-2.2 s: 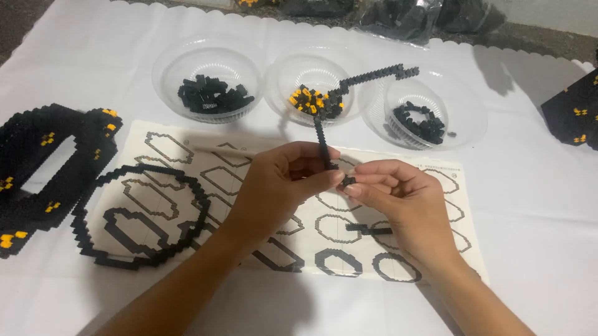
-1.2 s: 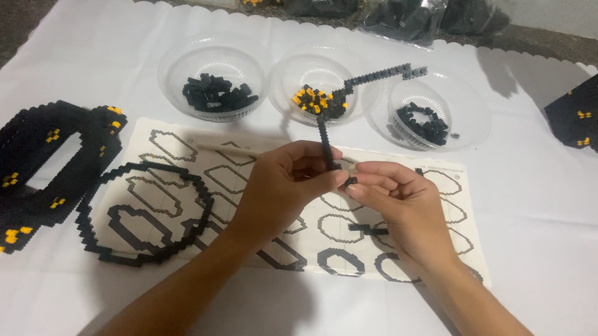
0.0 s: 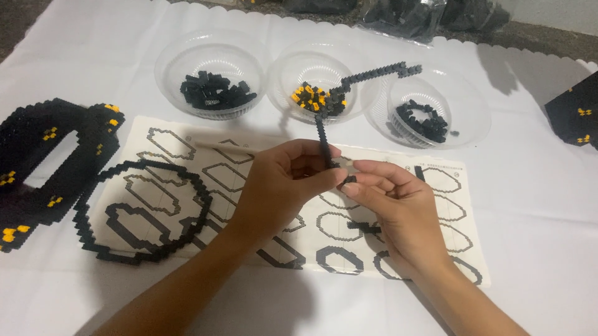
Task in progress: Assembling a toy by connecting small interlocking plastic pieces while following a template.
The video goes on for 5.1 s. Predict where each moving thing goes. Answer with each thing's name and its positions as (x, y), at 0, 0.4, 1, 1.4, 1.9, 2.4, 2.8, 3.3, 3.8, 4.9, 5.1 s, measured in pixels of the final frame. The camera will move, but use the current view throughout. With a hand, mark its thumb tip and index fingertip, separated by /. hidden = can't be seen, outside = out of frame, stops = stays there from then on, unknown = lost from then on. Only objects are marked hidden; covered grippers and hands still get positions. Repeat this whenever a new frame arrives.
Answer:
long stepped black brick strip: (335, 93) (337, 95) (340, 102) (322, 92) (352, 123) (361, 105) (360, 108) (360, 112) (360, 117) (349, 102) (349, 102)
left hand: (343, 178)/(339, 156) (343, 178)/(338, 156) (341, 188)/(341, 155) (331, 179)/(332, 150) (333, 199)/(340, 164) (327, 171)/(327, 167) (328, 172)/(328, 169) (320, 152)/(325, 171) (328, 165)/(331, 175) (330, 159)/(332, 159) (332, 159)/(334, 160)
right hand: (349, 191)/(355, 166) (348, 191)/(356, 165) (344, 193)/(355, 161) (394, 149)/(396, 130) (435, 140)/(426, 122) (438, 131)/(428, 131) (438, 131)/(430, 132) (437, 130)/(428, 133) (437, 129)/(427, 132) (354, 185)/(348, 171) (355, 182)/(348, 176)

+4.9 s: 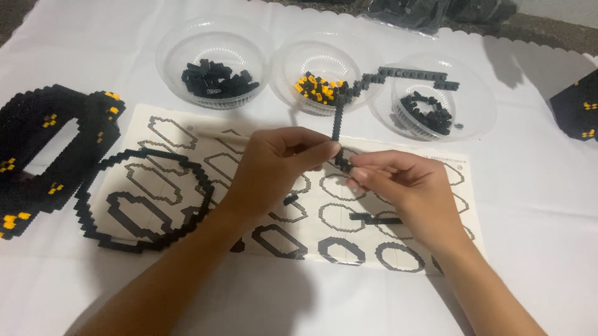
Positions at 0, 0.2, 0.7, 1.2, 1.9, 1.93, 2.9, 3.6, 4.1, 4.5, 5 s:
long stepped black brick strip: (354, 89) (355, 89) (350, 84) (350, 85) (354, 85) (354, 85) (305, 40) (232, 21) (220, 14) (231, 10) (249, 17)
left hand: (334, 147)/(336, 148) (337, 147)/(338, 148) (332, 144)/(335, 142) (335, 145)/(338, 145) (337, 146)/(340, 147) (337, 146)/(340, 147) (304, 115)/(310, 122) (253, 83)/(260, 102) (242, 70)/(251, 88) (248, 71)/(258, 92) (261, 86)/(265, 102)
right hand: (358, 174)/(352, 160) (359, 171)/(352, 166) (355, 177)/(355, 158) (358, 171)/(361, 164) (358, 172)/(364, 169) (358, 173)/(364, 169) (463, 109)/(470, 100) (349, 100)/(342, 100) (333, 94)/(332, 78) (347, 91)/(335, 66) (431, 110)/(429, 104)

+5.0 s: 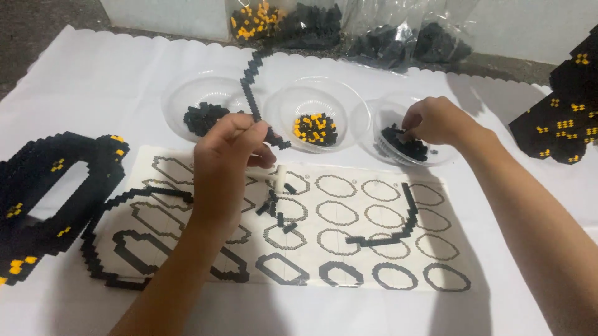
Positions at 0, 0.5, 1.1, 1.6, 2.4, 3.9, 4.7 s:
long stepped black brick strip: (250, 73) (265, 79) (270, 77) (279, 81) (332, 135) (313, 120) (318, 122)
left hand: (261, 126)/(265, 140) (271, 134)/(274, 148) (275, 134)/(276, 149) (285, 142)/(288, 152) (332, 185)/(338, 178) (326, 187)/(324, 181) (330, 189)/(328, 182)
right hand: (407, 138)/(405, 132) (410, 124)/(410, 122) (411, 113)/(407, 118) (407, 132)/(397, 125) (345, 207)/(340, 210) (358, 199)/(346, 190) (356, 204)/(348, 195)

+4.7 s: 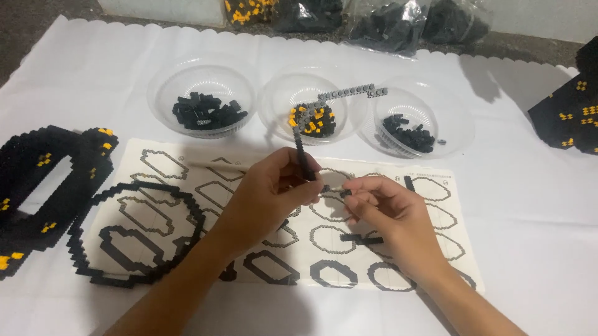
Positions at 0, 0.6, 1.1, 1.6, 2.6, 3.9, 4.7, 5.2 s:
long stepped black brick strip: (307, 111) (310, 114) (314, 120) (314, 118) (313, 120) stops
left hand: (321, 185)/(319, 177) (325, 192)/(325, 180) (328, 194)/(327, 180) (326, 193)/(326, 182) (327, 195)/(326, 183) (328, 195)/(326, 184) (334, 195)/(333, 187) (335, 197)/(335, 184)
right hand: (351, 201)/(343, 190) (346, 206)/(341, 190) (342, 207)/(338, 191) (345, 208)/(339, 191) (344, 209)/(339, 192) (345, 216)/(337, 186) (345, 210)/(349, 187) (345, 210)/(351, 186)

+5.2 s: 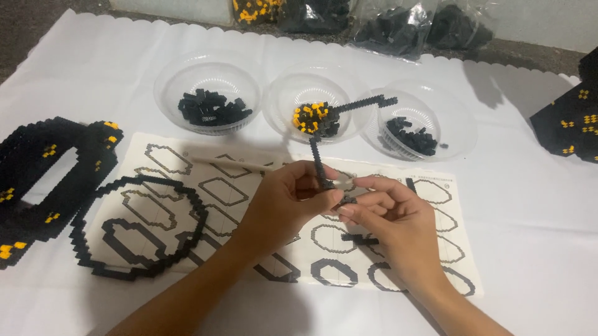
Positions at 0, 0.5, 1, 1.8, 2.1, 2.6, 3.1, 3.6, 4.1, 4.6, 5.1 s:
long stepped black brick strip: (323, 121) (325, 121) (330, 121) (346, 126) (347, 124) (349, 120) (333, 122) (336, 119) (338, 122) (334, 119) (332, 118)
left hand: (339, 196)/(340, 183) (341, 198)/(340, 184) (337, 197)/(340, 180) (338, 193)/(349, 168) (336, 190)/(346, 162) (331, 182)/(337, 166) (324, 173)/(334, 171) (321, 171)/(333, 164) (333, 185)/(334, 169) (332, 184)/(332, 161) (331, 183)/(331, 161)
right hand: (349, 209)/(355, 185) (345, 213)/(354, 186) (341, 216)/(347, 186) (348, 200)/(348, 186) (348, 200)/(351, 185) (356, 189)/(346, 190) (349, 201)/(345, 186) (346, 206)/(349, 185) (344, 205)/(346, 187) (347, 203)/(349, 184) (354, 200)/(349, 182)

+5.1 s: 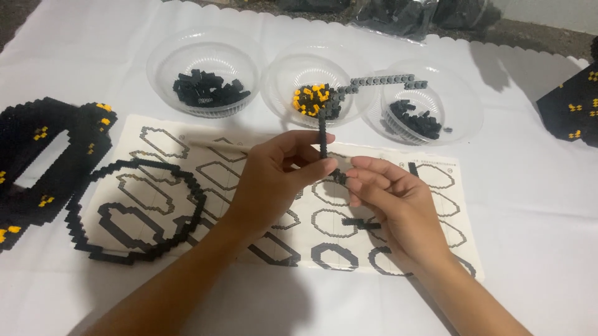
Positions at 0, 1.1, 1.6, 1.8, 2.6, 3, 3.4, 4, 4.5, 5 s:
long stepped black brick strip: (334, 97) (335, 98) (330, 95) (331, 95) (330, 94) (278, 53) outside (230, 26) (240, 30) (206, 37)
left hand: (332, 164)/(332, 142) (334, 166)/(334, 145) (330, 163)/(331, 141) (331, 164)/(330, 142) (331, 164)/(330, 140) (286, 120)/(284, 131) (207, 83)/(206, 44) (256, 96)/(259, 76) (264, 99)/(266, 80) (242, 90)/(242, 65)
right hand: (355, 183)/(350, 164) (352, 187)/(350, 162) (358, 183)/(354, 164) (358, 183)/(354, 164) (357, 182)/(359, 163) (366, 174)/(365, 162) (370, 168)/(369, 158) (392, 159)/(392, 148) (411, 150)/(413, 138) (501, 79)/(497, 75)

